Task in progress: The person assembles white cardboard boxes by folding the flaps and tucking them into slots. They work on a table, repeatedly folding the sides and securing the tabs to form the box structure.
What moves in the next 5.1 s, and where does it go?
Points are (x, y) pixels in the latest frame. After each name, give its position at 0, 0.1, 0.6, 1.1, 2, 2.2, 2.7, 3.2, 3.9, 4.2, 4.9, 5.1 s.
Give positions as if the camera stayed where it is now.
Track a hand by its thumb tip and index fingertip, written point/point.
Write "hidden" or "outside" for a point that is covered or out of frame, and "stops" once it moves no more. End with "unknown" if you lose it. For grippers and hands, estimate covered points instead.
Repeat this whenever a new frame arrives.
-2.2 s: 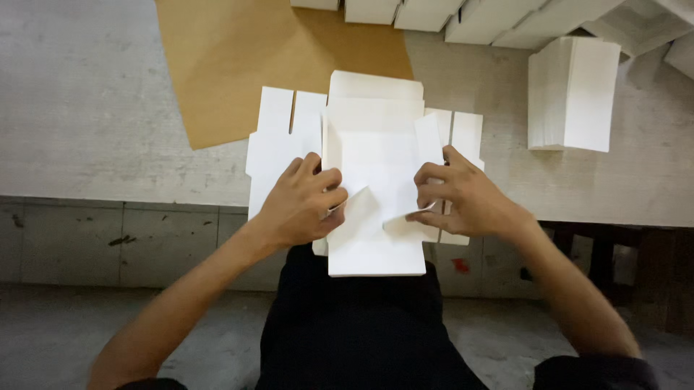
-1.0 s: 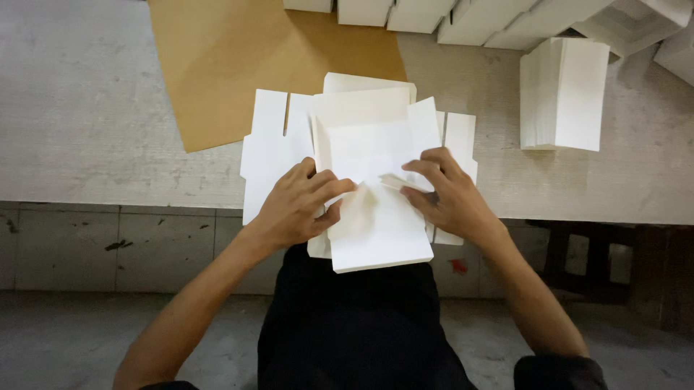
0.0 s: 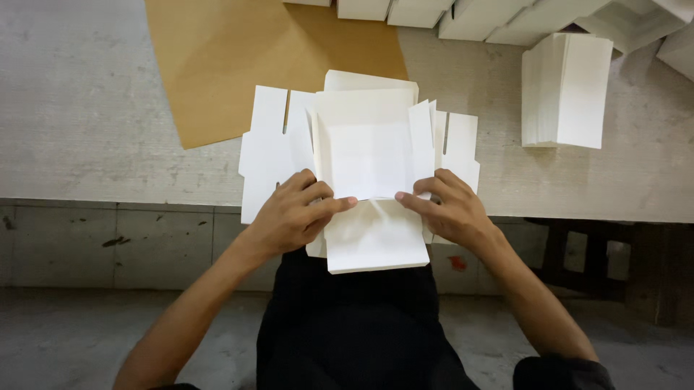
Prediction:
white cardboard box: (371, 177) (371, 176) (371, 177) (370, 160) (368, 145) (370, 144) (373, 146) (365, 165) (365, 166) (367, 166) (360, 152) (360, 151)
left hand: (333, 205)/(353, 203) (332, 203)/(351, 200) (312, 232)/(357, 203) (335, 216)/(353, 201) (350, 192)/(343, 169) (350, 179)/(334, 180) (353, 203)/(338, 206) (342, 207)/(344, 208) (330, 215)/(338, 210) (333, 218)/(339, 211) (372, 244)/(364, 204) (390, 250)/(362, 204)
right hand: (415, 199)/(398, 198) (417, 197)/(398, 199) (425, 264)/(400, 202) (410, 223)/(398, 197) (410, 190)/(413, 176) (411, 199)/(413, 176) (401, 199)/(421, 193) (357, 244)/(366, 223) (362, 246)/(373, 231) (361, 242)/(371, 234) (377, 225)/(383, 208) (381, 219)/(384, 204)

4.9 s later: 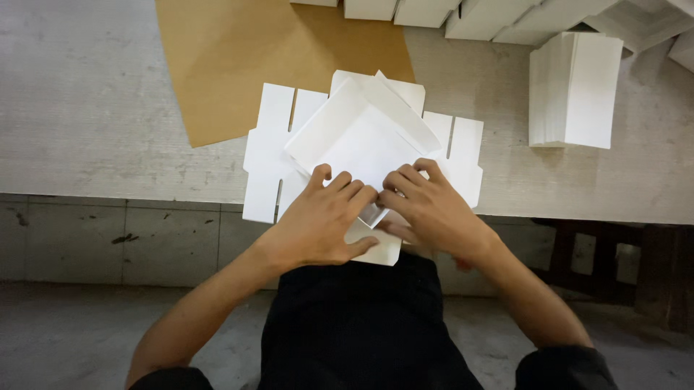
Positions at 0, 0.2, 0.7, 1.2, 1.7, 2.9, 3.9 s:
white cardboard box: (365, 149) (365, 149) (363, 150) (364, 149) (370, 150) (406, 182) (390, 201)
left hand: (377, 242)/(369, 201) (395, 248)/(367, 202) (375, 231)/(368, 214) (370, 229)/(367, 211) (349, 214)/(341, 212) (372, 234)/(349, 219) (352, 215)/(356, 199)
right hand: (382, 223)/(388, 205) (386, 216)/(390, 202) (385, 216)/(394, 198) (385, 217)/(393, 199) (416, 192)/(432, 178) (379, 233)/(373, 230) (413, 210)/(397, 201)

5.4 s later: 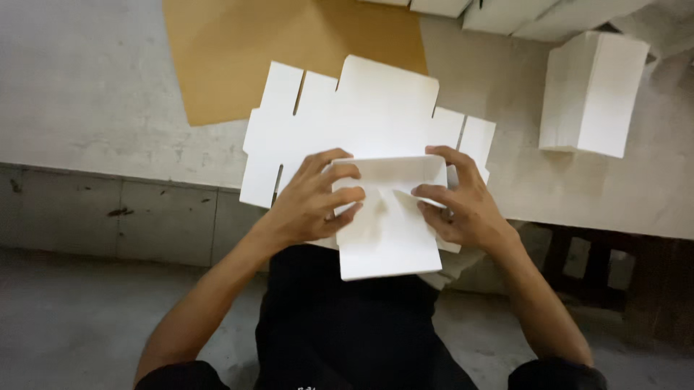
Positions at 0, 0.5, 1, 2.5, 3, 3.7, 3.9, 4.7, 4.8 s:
white cardboard box: (389, 211) (386, 208) (386, 207) (391, 178) (394, 182) (390, 175) (387, 173) (378, 171) (374, 169)
left hand: (358, 206)/(369, 196) (364, 212)/(362, 207) (350, 208)/(358, 204) (350, 188)/(356, 162) (353, 225)/(338, 197) (355, 191)/(340, 191) (357, 188)/(339, 186) (359, 204)/(371, 203) (359, 196)/(368, 196)
right hand: (424, 198)/(416, 189) (424, 203)/(412, 209) (426, 202)/(411, 206) (423, 186)/(458, 165) (417, 209)/(431, 189) (402, 210)/(428, 211) (400, 213)/(423, 207) (366, 234)/(389, 222) (370, 237)/(395, 224)

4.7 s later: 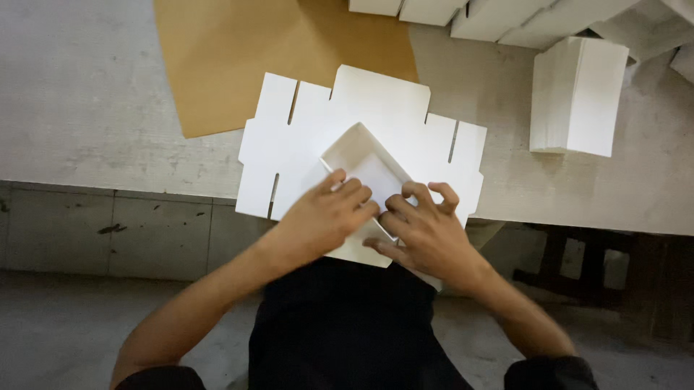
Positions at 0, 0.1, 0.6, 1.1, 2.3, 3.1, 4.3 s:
white cardboard box: (374, 177) (371, 175) (373, 177) (387, 195) (399, 171) (395, 180) (403, 191)
left hand: (356, 210)/(368, 208) (356, 202)/(365, 202) (342, 210)/(365, 204) (365, 231)/(362, 217) (386, 228)/(371, 214) (370, 227)/(357, 224) (382, 217)/(382, 195)
right hand: (364, 240)/(387, 227) (369, 242)/(393, 229) (379, 244)/(399, 230) (414, 204)/(429, 201) (396, 217)/(394, 203) (388, 220)/(390, 195) (462, 218)/(480, 168)

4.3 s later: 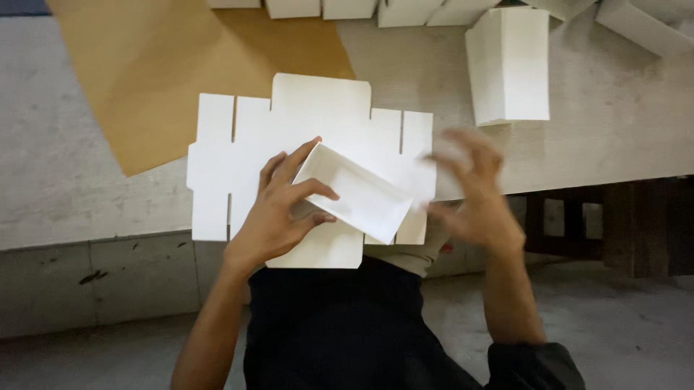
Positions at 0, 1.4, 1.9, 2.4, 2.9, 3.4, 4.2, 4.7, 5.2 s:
white cardboard box: (354, 193) (348, 195) (317, 200) (324, 199) (335, 202) (335, 200) (328, 196) (316, 202) outside
white cardboard insert card: (526, 65) (400, 195) (324, 201) (330, 201) (338, 207) (338, 205) (335, 203) (320, 208) (242, 8)
left hand: (337, 222)/(334, 200) (334, 213)/(328, 139) (310, 224)/(297, 145) (320, 233)/(311, 176) (312, 185)/(305, 165) (308, 187)/(305, 169) (304, 180)/(294, 186) (293, 173)/(299, 172) (264, 147)/(258, 123)
right hand: (415, 208)/(423, 157) (461, 257)/(445, 247) (357, 241)/(332, 241) (348, 247)/(330, 229) (352, 260)/(356, 250) (377, 260)/(358, 243) (365, 257)/(345, 240) (353, 261)/(336, 254) (304, 82)/(237, 90)

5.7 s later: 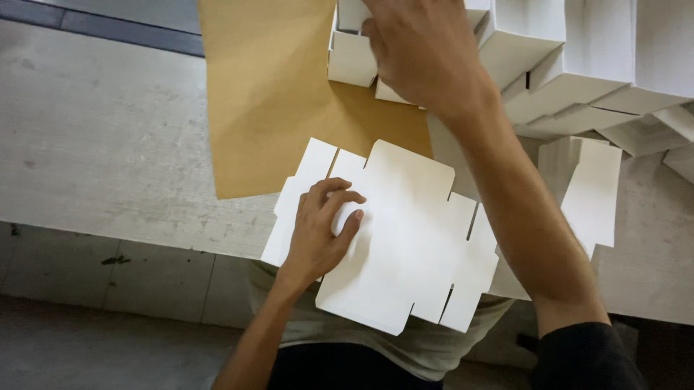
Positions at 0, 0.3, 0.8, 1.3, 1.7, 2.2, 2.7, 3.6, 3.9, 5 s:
white cardboard box: (363, 13) (365, 12) (362, 8) (381, 50) stops
flat white box blank: (382, 234) (382, 234) (382, 234) (382, 234) (385, 238) (394, 225) (393, 213) (389, 231) (390, 214) (389, 218)
stack of flat white box blanks: (382, 236) (382, 236) (382, 236) (382, 236) (382, 241) (392, 227) (393, 215) (387, 282) stops
left hand: (359, 211)/(362, 202) (364, 224)/(365, 210) (362, 219)/(364, 209) (361, 225)/(362, 210) (367, 257)/(366, 231) (369, 273)/(373, 235) (365, 305)/(377, 262) (350, 271)/(366, 256) (366, 240)/(351, 196) (353, 253)/(353, 247)
right hand: (371, 29)/(378, 10) (400, 126)/(401, 65) (378, 24)/(388, 3) (377, 45)/outside (402, 261)/(400, 201) (394, 325)/(397, 272) (405, 309)/(402, 282) (429, 281)/(420, 258) (411, 247)/(443, 230) (421, 264)/(434, 246)

